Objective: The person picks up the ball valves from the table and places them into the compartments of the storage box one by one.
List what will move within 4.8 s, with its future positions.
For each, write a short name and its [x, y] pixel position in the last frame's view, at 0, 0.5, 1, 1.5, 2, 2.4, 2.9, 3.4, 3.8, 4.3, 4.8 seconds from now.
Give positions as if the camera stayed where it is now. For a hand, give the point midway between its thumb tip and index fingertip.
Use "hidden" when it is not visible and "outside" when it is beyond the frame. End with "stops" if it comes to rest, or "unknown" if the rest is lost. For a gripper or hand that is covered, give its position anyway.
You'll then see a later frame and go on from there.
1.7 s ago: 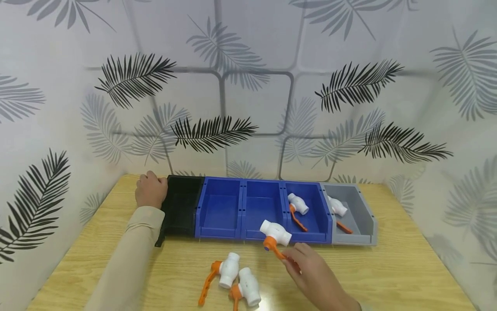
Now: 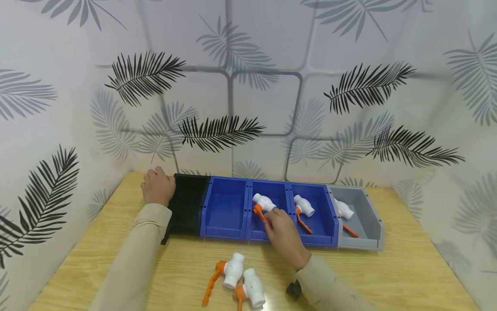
right hand: [265, 215] [264, 211] [263, 212] [263, 215] [261, 216] [261, 213] [294, 190] [348, 186] [361, 187] stops

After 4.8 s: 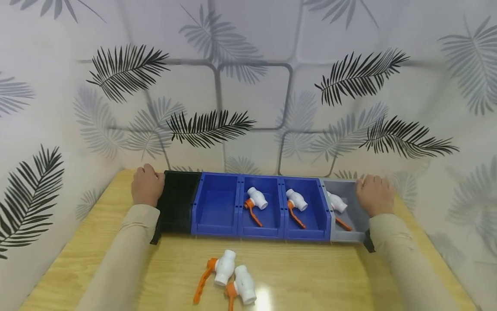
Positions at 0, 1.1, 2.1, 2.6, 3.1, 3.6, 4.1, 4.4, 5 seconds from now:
white ball valve with orange handle: [223, 267] [223, 267] [223, 265] [223, 266] [219, 262] [216, 257] [215, 255] [215, 255] [216, 245]
left hand: [163, 174] [197, 225] [217, 294] [228, 301] [230, 292] [226, 284] [220, 277] [218, 277] [217, 268]

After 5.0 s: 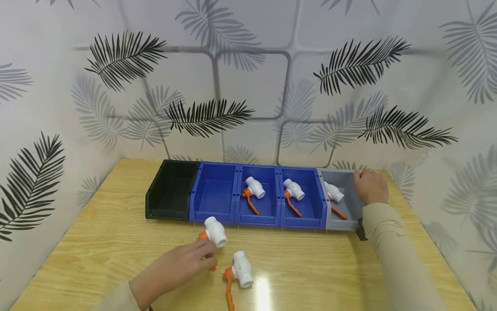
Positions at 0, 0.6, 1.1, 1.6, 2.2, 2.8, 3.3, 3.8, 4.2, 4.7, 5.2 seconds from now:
white ball valve with orange handle: [214, 232] [213, 199] [212, 188] [214, 186] stops
left hand: [214, 255] [214, 222] [216, 206] [218, 202] stops

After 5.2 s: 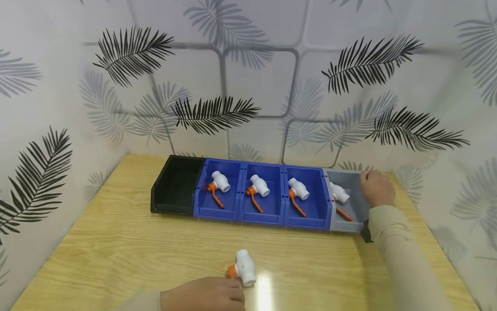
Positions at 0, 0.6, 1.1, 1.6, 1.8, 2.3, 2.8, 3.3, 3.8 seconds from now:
white ball valve with orange handle: [243, 269] [243, 269] [243, 267] [241, 263] [238, 257] [226, 233] [203, 197] [183, 175] [184, 172]
left hand: [241, 307] [239, 300] [240, 295] [235, 288] [232, 282] [222, 263] [201, 225] [187, 198] [188, 191]

